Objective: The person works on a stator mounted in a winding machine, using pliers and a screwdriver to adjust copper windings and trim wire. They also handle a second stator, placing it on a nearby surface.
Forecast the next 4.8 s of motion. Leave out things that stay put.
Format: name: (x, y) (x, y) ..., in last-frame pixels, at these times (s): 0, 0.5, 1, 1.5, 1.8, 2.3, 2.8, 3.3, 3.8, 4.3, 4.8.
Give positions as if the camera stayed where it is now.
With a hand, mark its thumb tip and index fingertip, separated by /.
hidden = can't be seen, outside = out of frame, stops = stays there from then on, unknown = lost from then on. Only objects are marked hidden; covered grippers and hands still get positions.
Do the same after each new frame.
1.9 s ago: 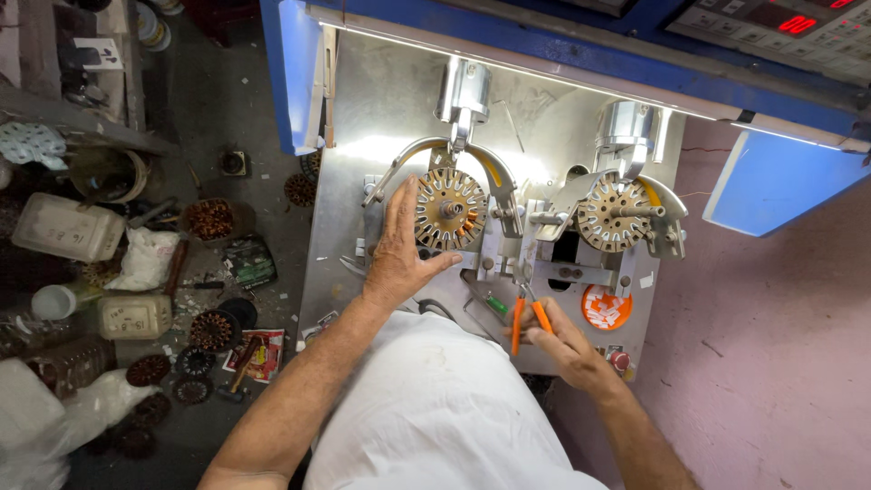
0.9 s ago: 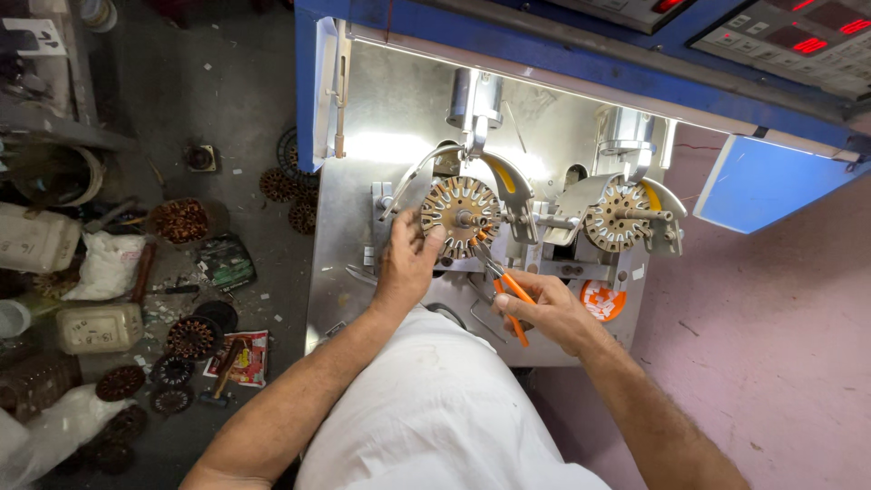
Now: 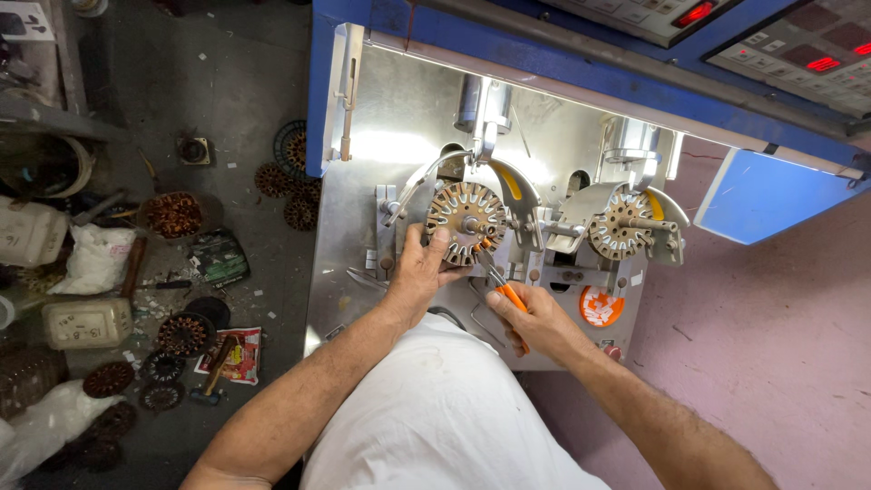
orange-handled pliers: (505, 295) (511, 298) (511, 298) (511, 299) (516, 302) (514, 295) (521, 301) (501, 318) (497, 312) stops
left hand: (442, 229)/(445, 228) (442, 231)/(445, 231) (441, 229)/(445, 230) (441, 230)/(445, 230) (440, 231)/(444, 229) (441, 233)/(447, 230) (443, 236)/(443, 229) (467, 270)/(466, 250) (473, 248)/(467, 234) (473, 244)/(466, 232) (473, 248)/(464, 240)
right hand: (490, 295)/(504, 319) (498, 294)/(493, 308) (500, 292)/(485, 301) (503, 289)/(490, 301) (499, 293)/(504, 321) (494, 288)/(508, 318) (507, 317)/(499, 302) (489, 336)/(514, 300) (488, 331)/(507, 290) (481, 275)/(472, 243) (478, 282)/(472, 247)

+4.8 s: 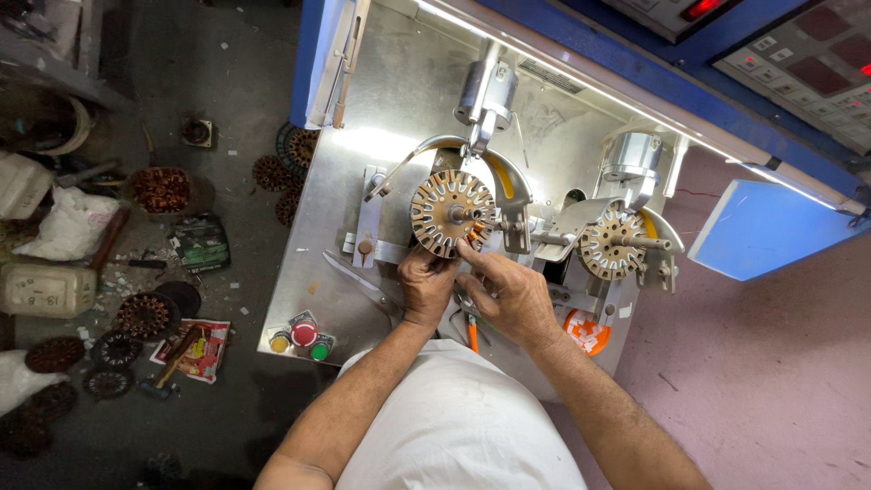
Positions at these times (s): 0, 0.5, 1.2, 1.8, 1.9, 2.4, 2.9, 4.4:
left hand: (461, 250)/(453, 241) (460, 253)/(453, 241) (457, 254)/(453, 245) (455, 253)/(449, 244) (456, 254)/(448, 243) (454, 253)/(449, 245) (453, 256)/(450, 254) (447, 326)/(444, 319)
right hand: (462, 283)/(460, 244) (475, 291)/(480, 258) (465, 305)/(470, 269) (467, 283)/(473, 256) (466, 287)/(473, 259) (466, 294)/(473, 266) (466, 290)/(474, 264) (458, 312)/(454, 304)

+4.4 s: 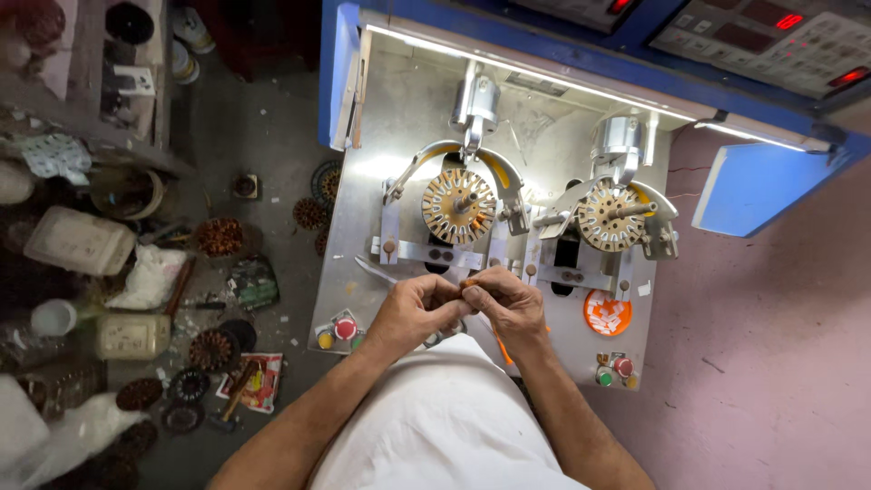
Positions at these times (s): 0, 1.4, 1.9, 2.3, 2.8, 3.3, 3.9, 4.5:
left hand: (464, 305)/(462, 301) (402, 278)/(406, 278) (421, 270)/(422, 265) (416, 274)/(417, 275) (417, 274)/(418, 276) (431, 267)/(433, 270) stops

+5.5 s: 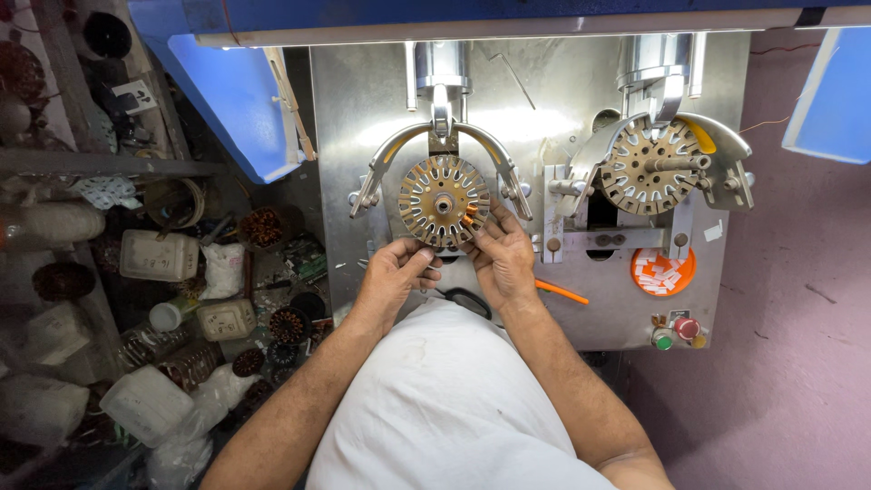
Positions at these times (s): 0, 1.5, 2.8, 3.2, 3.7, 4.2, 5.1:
left hand: (429, 251)/(436, 251) (371, 296)/(377, 289) (418, 218)/(445, 218) (418, 220)/(444, 219) (418, 220)/(444, 220) (431, 237)/(447, 255) (458, 246)/(455, 222)
right hand: (477, 228)/(484, 198) (603, 291)/(607, 285) (492, 268)/(505, 258) (476, 264)/(491, 255) (485, 263)/(497, 256) (500, 257)/(508, 252) (500, 261)/(508, 255)

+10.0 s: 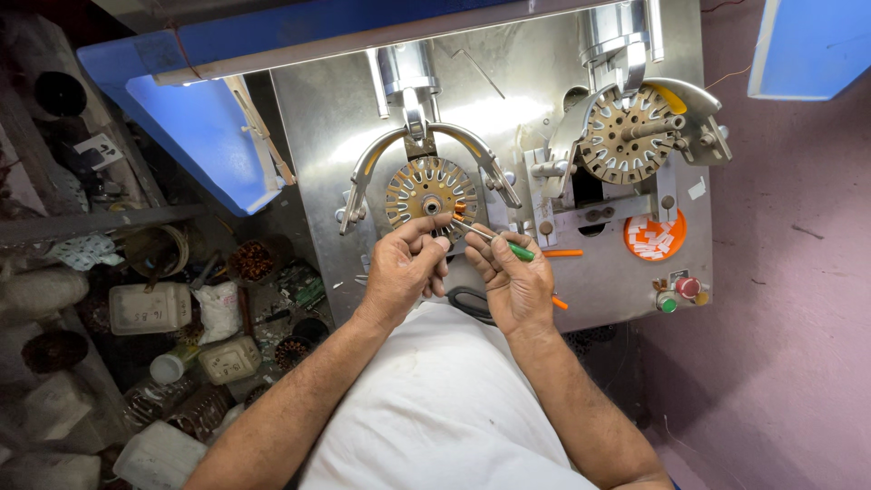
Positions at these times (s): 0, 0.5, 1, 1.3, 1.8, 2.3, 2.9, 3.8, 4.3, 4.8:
green-handled screwdriver: (501, 242) (474, 272) (507, 288) (513, 274) (514, 265) (507, 267) (499, 268) (573, 263) (560, 266) hidden
left hand: (445, 243)/(450, 221) (458, 255)/(450, 224) (444, 231)/(442, 222) (429, 232)/(428, 225) (445, 199)/(432, 216) (419, 193)/(408, 198) (432, 220)/(426, 223) (395, 283)/(390, 277) (395, 339)/(386, 323) (413, 230)/(444, 221)
right hand: (500, 240)/(503, 235) (478, 271)/(478, 264) (514, 285)/(514, 281) (515, 276)/(520, 269) (516, 266)/(521, 259) (509, 268)/(513, 261) (499, 270)/(504, 263) (566, 273)/(583, 261) (553, 263)/(562, 252) (470, 206)/(469, 199)

